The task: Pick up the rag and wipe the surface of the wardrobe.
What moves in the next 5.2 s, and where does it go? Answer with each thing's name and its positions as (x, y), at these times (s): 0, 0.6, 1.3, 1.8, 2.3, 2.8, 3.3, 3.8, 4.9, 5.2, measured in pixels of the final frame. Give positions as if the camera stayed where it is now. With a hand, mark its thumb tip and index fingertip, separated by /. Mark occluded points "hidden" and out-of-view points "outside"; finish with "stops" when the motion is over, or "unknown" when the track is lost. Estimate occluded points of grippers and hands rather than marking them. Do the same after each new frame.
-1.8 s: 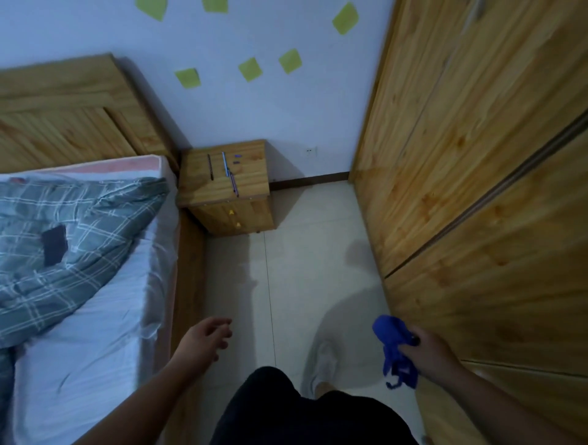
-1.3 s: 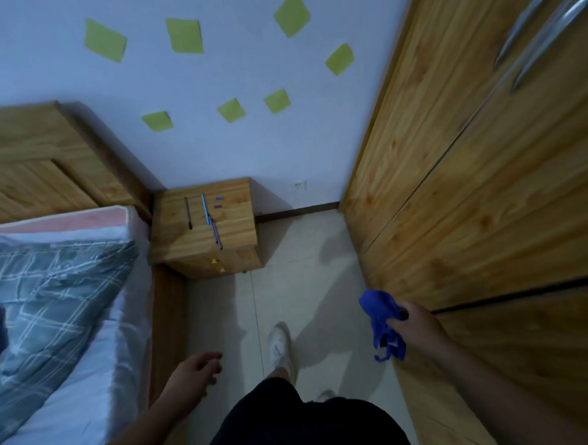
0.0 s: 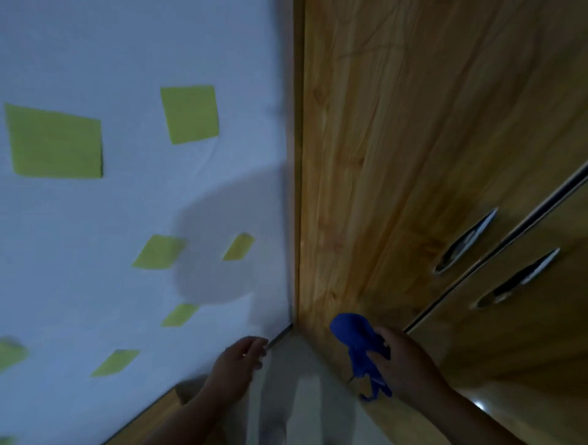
blue rag: (360, 347) (353, 131) hidden outside hidden outside hidden outside outside outside
left hand: (259, 342)/(268, 349) (317, 83)/(326, 53) outside outside outside outside outside outside outside outside
right hand: (366, 350)/(365, 332) (365, 140)/(366, 124) unknown

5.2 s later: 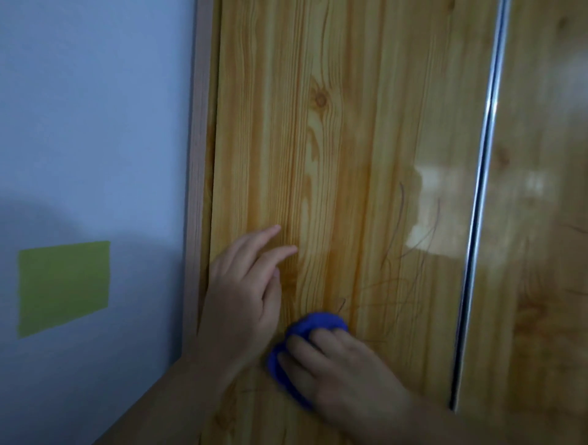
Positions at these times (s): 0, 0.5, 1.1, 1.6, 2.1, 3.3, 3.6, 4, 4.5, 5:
blue rag: (303, 347) (399, 159) (345, 363) (410, 178) (360, 409) (239, 362) (246, 402) (245, 250) outside (301, 246)
left hand: (269, 268)/(289, 248) (296, 263)/(318, 239) (306, 268)/(324, 247) (323, 276)/(334, 250) (323, 279)/(332, 248) (206, 416)/(197, 369) (204, 419)/(195, 369) (213, 420)/(199, 368) (213, 422)/(197, 368) (225, 418)/(204, 367)
right hand: (300, 369)/(289, 360) (418, 152)/(405, 127) (348, 379)/(328, 365) (432, 169)/(419, 147) (359, 421)/(341, 410) (236, 393)/(232, 374) (245, 433)/(244, 423) (269, 270)/(252, 252) outside (314, 242)/(303, 216)

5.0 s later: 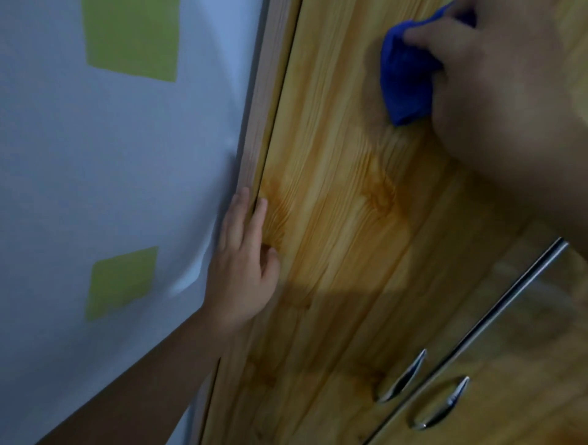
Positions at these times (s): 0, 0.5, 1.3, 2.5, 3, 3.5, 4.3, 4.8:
blue rag: (413, 70) (324, 308) (427, 281) outside (561, 306) outside outside outside
left hand: (270, 245)/(259, 195) (265, 246)/(258, 198) (323, 268)/(333, 229) outside outside outside outside outside
right hand: (441, 61)/(434, 21) (323, 332)/(313, 325) (424, 290)/(409, 264) outside (540, 311)/(541, 285) outside outside/(584, 312) unknown

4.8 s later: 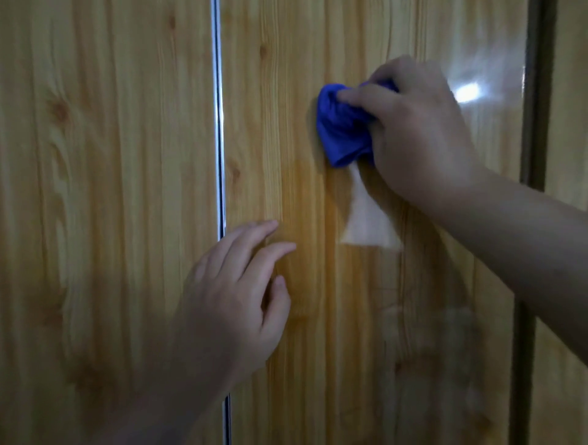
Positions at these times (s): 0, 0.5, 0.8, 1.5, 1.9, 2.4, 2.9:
blue rag: (347, 123) (348, 435) (369, 318) (396, 343) (407, 363) (408, 246) outside
left hand: (278, 277)/(290, 246) (267, 280)/(282, 251) (280, 286)/(286, 254) (293, 290)/(289, 251) (295, 291)/(285, 252) (296, 290)/(285, 251) (279, 363)/(273, 318)
right hand: (374, 106)/(356, 84) (326, 430)/(322, 412) (375, 325)/(356, 295) (383, 352)/(365, 344) (403, 385)/(383, 345) (427, 243)/(419, 223) outside/(361, 441)

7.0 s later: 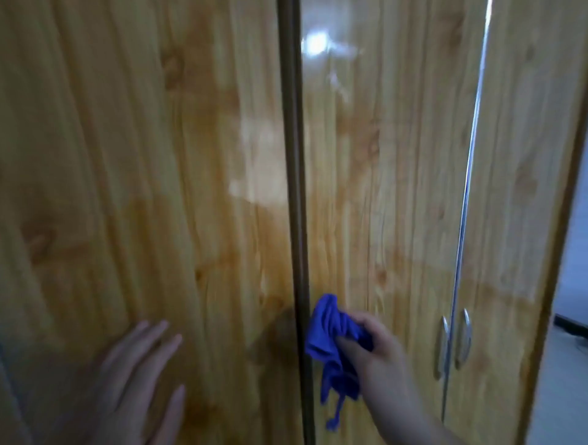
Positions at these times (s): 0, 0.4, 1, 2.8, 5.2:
blue rag: (334, 350) (375, 244) (436, 83) (346, 280) hidden

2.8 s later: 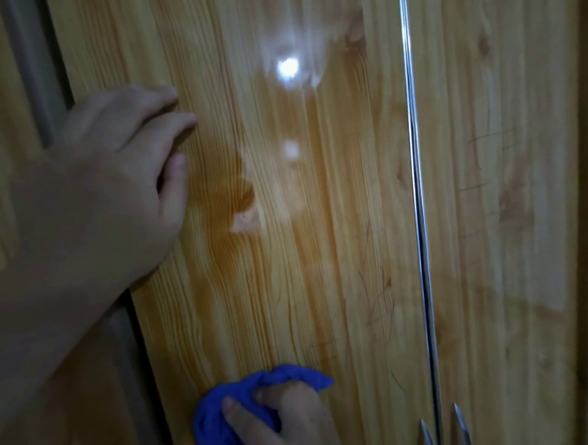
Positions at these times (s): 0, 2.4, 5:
blue rag: (250, 404) hidden (408, 368)

